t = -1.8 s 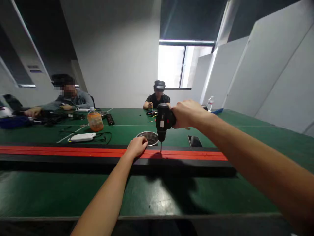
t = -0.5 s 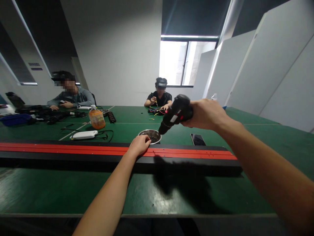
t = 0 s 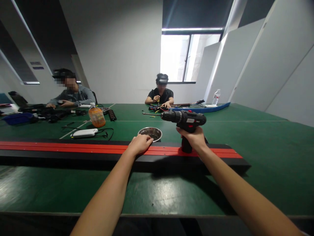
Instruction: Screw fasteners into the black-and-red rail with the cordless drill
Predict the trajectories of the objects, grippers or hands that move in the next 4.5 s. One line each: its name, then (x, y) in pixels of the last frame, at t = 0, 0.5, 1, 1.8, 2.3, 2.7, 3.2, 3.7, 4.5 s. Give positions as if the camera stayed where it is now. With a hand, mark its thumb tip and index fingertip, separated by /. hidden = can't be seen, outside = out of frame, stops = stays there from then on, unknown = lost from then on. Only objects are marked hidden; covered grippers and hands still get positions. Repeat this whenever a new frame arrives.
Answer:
small metal screw: hidden hidden hidden hidden hidden (140, 116) (141, 109) (144, 108) (145, 108)
left hand: (153, 139)/(151, 142) (155, 140)/(151, 145) (152, 139)/(152, 142) (150, 140)/(152, 140) (149, 135)/(151, 134) (139, 115)/(135, 112) (140, 109)/(136, 106) (144, 107)/(140, 105) (144, 107)/(143, 108)

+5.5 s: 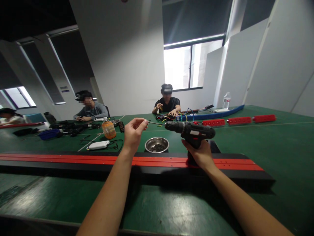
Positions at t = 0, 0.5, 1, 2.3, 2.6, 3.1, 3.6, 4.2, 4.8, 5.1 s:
black cordless drill: (194, 135) (194, 135) (195, 135) (206, 138) (188, 127) (176, 126) (175, 125) (191, 123) (198, 132) (195, 136)
small metal screw: (148, 122) (148, 122) (149, 123) (172, 158) (170, 158) (170, 160) (170, 161) hidden hidden hidden
left hand: (148, 121)/(147, 122) (148, 121)/(147, 122) (148, 123)/(147, 124) (157, 148)/(158, 150) (160, 149)/(159, 153) (161, 149)/(159, 153) (161, 149)/(159, 153) (157, 151)/(161, 151) (157, 148)/(160, 146) (157, 142)/(156, 139)
right hand: (183, 141)/(185, 140) (183, 141)/(185, 139) (183, 142)/(186, 140) (209, 149)/(212, 144) (198, 137)/(200, 131) (188, 132)/(187, 124) (187, 133)/(186, 125) (194, 135)/(197, 130) (187, 139)/(191, 142) (184, 142)/(189, 146)

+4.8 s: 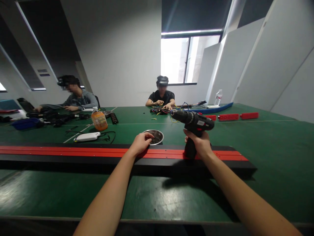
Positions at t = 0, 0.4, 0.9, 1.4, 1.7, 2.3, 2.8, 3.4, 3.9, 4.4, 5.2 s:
black cordless drill: (195, 125) (192, 128) (193, 129) (194, 128) (194, 129) (194, 129) (194, 129) (197, 135) (208, 139) (201, 131) (170, 121)
small metal screw: hidden hidden (142, 119) (146, 115) (148, 115) (148, 115) (146, 116) (152, 146) (168, 157) (168, 157) (166, 159)
left hand: (152, 140)/(155, 139) (153, 134)/(152, 131) (143, 121)/(139, 116) (147, 116)/(141, 111) (148, 117)/(143, 111) (148, 117)/(145, 115) (149, 128)/(148, 130) (153, 141)/(153, 142) (153, 141)/(153, 143) (153, 141)/(153, 143) (156, 142)/(153, 147)
right hand: (184, 131)/(187, 135) (181, 135)/(185, 138) (182, 134)/(184, 136) (182, 134)/(185, 139) (183, 134)/(185, 138) (182, 134)/(184, 137) (183, 135)/(185, 137) (192, 144)/(195, 142) (209, 150)/(208, 145) (205, 141)/(208, 138) (183, 128)/(181, 119)

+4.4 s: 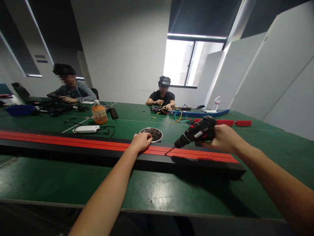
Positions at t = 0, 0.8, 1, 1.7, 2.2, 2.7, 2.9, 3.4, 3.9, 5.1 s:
black cordless drill: (199, 132) (172, 120) (173, 120) (193, 120) (194, 128) stops
left hand: (152, 138)/(152, 140) (156, 139)/(151, 144) (156, 139)/(150, 144) (153, 140)/(153, 142) (153, 140)/(154, 141) (151, 124)/(150, 121) (147, 118)/(145, 114) (147, 114)/(145, 111) stops
right hand: (202, 142)/(205, 139) (184, 127)/(183, 119) (185, 128)/(185, 120) (189, 130)/(190, 124) (183, 133)/(186, 136) (184, 135)/(187, 140) (184, 134)/(186, 137) (183, 134)/(184, 136) stops

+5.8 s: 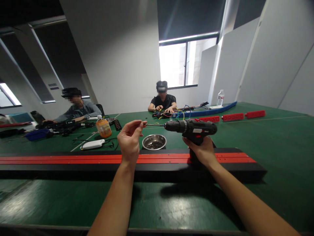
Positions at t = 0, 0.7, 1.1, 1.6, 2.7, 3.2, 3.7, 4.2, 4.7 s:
black cordless drill: (195, 132) (195, 132) (195, 132) (196, 132) (209, 139) (201, 132) (172, 122) (170, 122) (177, 123)
small metal screw: (146, 124) (146, 123) (148, 124) (146, 123) (171, 155) (169, 154) (167, 156) (167, 157) hidden
left hand: (143, 124)/(141, 122) (144, 125)/(142, 121) (144, 123)/(142, 120) (144, 125)/(144, 125) (153, 146)/(153, 147) (153, 146)/(153, 147) (159, 146)/(158, 150) stops
right hand: (184, 138)/(186, 138) (184, 139)/(186, 138) (184, 139)/(186, 139) (184, 139)/(186, 140) (210, 150)/(213, 146) (206, 142)/(208, 139) (183, 128)/(182, 120) (182, 129)/(183, 121) (185, 129)/(186, 121)

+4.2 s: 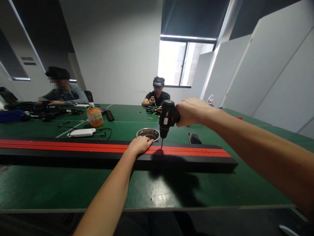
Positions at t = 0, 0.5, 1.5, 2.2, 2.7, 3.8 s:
black cordless drill: (168, 117) (174, 118) (188, 127) stops
left hand: (154, 140)/(150, 144) (154, 140)/(150, 144) (151, 140)/(150, 142) (144, 116)/(145, 116) (144, 113)/(146, 113) (142, 117)/(143, 120)
right hand: (177, 124)/(179, 117) (180, 124)/(182, 117) (178, 132)/(181, 137) stops

